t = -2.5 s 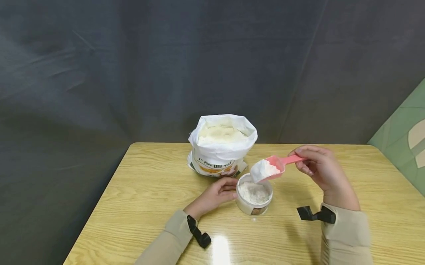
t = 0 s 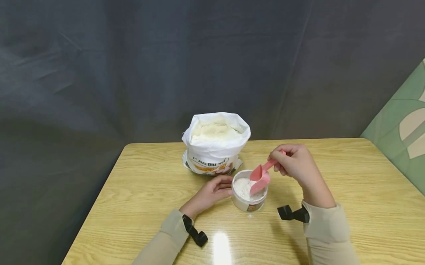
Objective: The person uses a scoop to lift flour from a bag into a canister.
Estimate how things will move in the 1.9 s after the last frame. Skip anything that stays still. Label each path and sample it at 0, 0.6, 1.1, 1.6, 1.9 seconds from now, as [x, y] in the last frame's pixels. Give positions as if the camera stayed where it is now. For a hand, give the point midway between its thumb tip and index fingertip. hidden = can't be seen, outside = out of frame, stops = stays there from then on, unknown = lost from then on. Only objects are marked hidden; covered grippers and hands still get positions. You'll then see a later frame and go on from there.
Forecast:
pink plastic scoop: [262, 174] [267, 172] [270, 166] [272, 155] [275, 145]
right hand: [276, 157] [281, 156] [286, 151] [302, 141] [310, 136]

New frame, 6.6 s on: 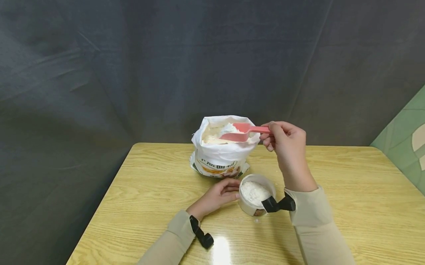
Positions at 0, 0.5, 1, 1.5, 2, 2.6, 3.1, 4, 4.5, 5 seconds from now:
pink plastic scoop: [244, 131] [257, 137] [278, 146] [282, 154] [278, 165] [273, 176] stops
right hand: [271, 125] [288, 131] [308, 138] [310, 143] [299, 151] [290, 158] [290, 159] [288, 162] [289, 160] [282, 162]

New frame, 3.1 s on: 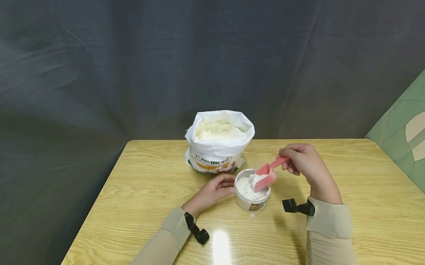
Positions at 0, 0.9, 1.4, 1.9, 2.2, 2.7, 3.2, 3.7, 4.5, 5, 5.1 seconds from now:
pink plastic scoop: [268, 174] [268, 174] [271, 171] [268, 171] [268, 173] [270, 172] [273, 170] [273, 164] [278, 146] [253, 117] [248, 117]
right hand: [285, 154] [282, 157] [283, 155] [276, 157] [277, 160] [281, 160] [284, 156] [291, 150] [317, 133] [278, 106] [266, 108]

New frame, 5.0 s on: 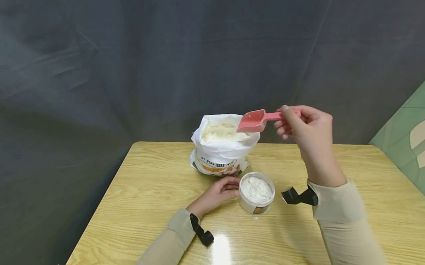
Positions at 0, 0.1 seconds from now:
right hand: [284, 110] [272, 112]

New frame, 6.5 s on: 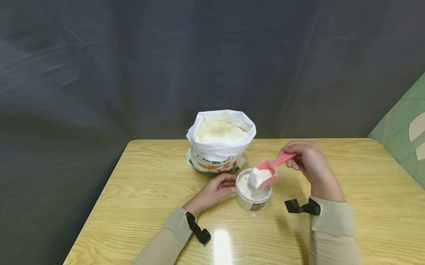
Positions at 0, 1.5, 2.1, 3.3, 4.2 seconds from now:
pink plastic scoop: [270, 169] [264, 170] [266, 167] [280, 154] [270, 155]
right hand: [287, 151] [276, 151] [279, 151] [306, 138] [292, 152]

